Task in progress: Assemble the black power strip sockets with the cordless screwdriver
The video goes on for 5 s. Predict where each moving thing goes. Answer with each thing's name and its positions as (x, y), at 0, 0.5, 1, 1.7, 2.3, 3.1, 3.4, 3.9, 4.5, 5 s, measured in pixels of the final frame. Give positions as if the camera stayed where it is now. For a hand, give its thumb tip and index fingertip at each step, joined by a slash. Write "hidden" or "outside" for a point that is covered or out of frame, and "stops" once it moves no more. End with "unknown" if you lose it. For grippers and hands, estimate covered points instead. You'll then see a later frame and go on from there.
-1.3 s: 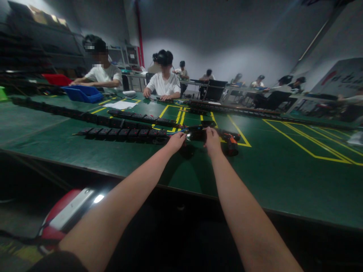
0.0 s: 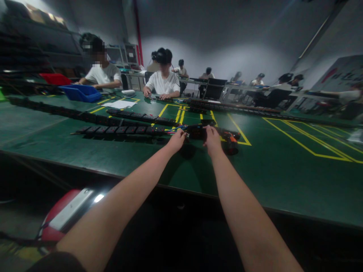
left hand: (186, 133)/(185, 136) (184, 135)/(186, 135) (187, 142)/(186, 135) unknown
right hand: (207, 124)/(203, 128) (207, 125)/(203, 129) (205, 125)/(202, 128) (205, 125)/(202, 129) (204, 126)/(201, 130) (202, 128)/(199, 132) (202, 128)/(199, 132) (202, 129)/(199, 132) (203, 131)/(199, 133) (205, 131)/(201, 134)

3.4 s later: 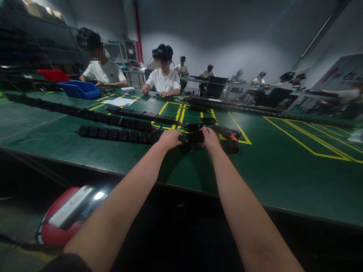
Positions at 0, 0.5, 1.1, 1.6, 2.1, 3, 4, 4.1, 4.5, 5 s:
left hand: (183, 143)/(181, 139) (182, 141)/(181, 136) (182, 135)/(183, 135) stops

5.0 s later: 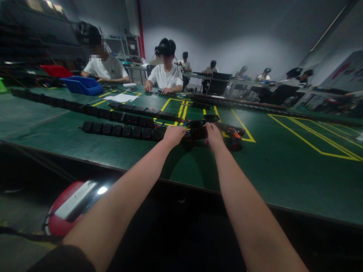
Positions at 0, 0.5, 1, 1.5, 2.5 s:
left hand: (185, 132)/(186, 133) (185, 132)/(186, 133) (187, 136)/(186, 135) (189, 142)/(186, 141) (188, 140)/(186, 140)

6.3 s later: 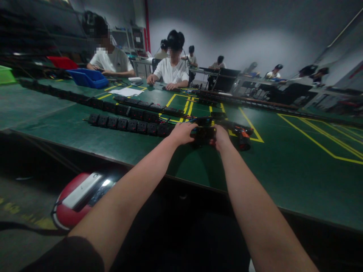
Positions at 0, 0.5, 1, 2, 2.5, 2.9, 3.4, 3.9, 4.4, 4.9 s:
left hand: (193, 138)/(197, 126) (199, 139)/(202, 128) (200, 140)/(202, 128) unknown
right hand: (215, 125)/(211, 127) (214, 125)/(211, 128) (217, 133)/(216, 130) (206, 133)/(205, 129) (202, 135)/(200, 133) (202, 135)/(200, 136) stops

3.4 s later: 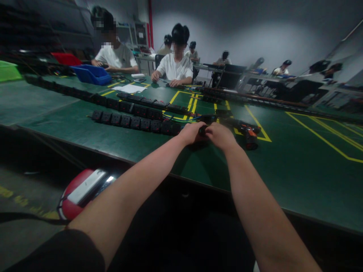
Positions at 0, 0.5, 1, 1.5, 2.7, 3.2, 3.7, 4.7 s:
right hand: (207, 133)/(205, 134) (207, 134)/(205, 135) (209, 134)/(205, 135) (208, 134)/(205, 134) (210, 130)/(213, 120) (207, 134)/(209, 128) stops

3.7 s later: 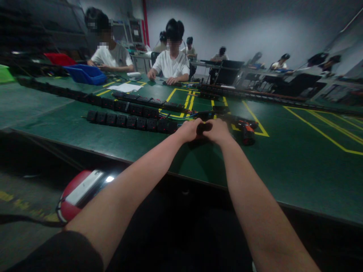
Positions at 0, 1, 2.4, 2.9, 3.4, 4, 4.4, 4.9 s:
right hand: (204, 132)/(204, 124) (203, 131)/(204, 124) (203, 144)/(201, 143) (209, 126)/(205, 124) (205, 127)/(200, 125) (204, 127)/(202, 128) stops

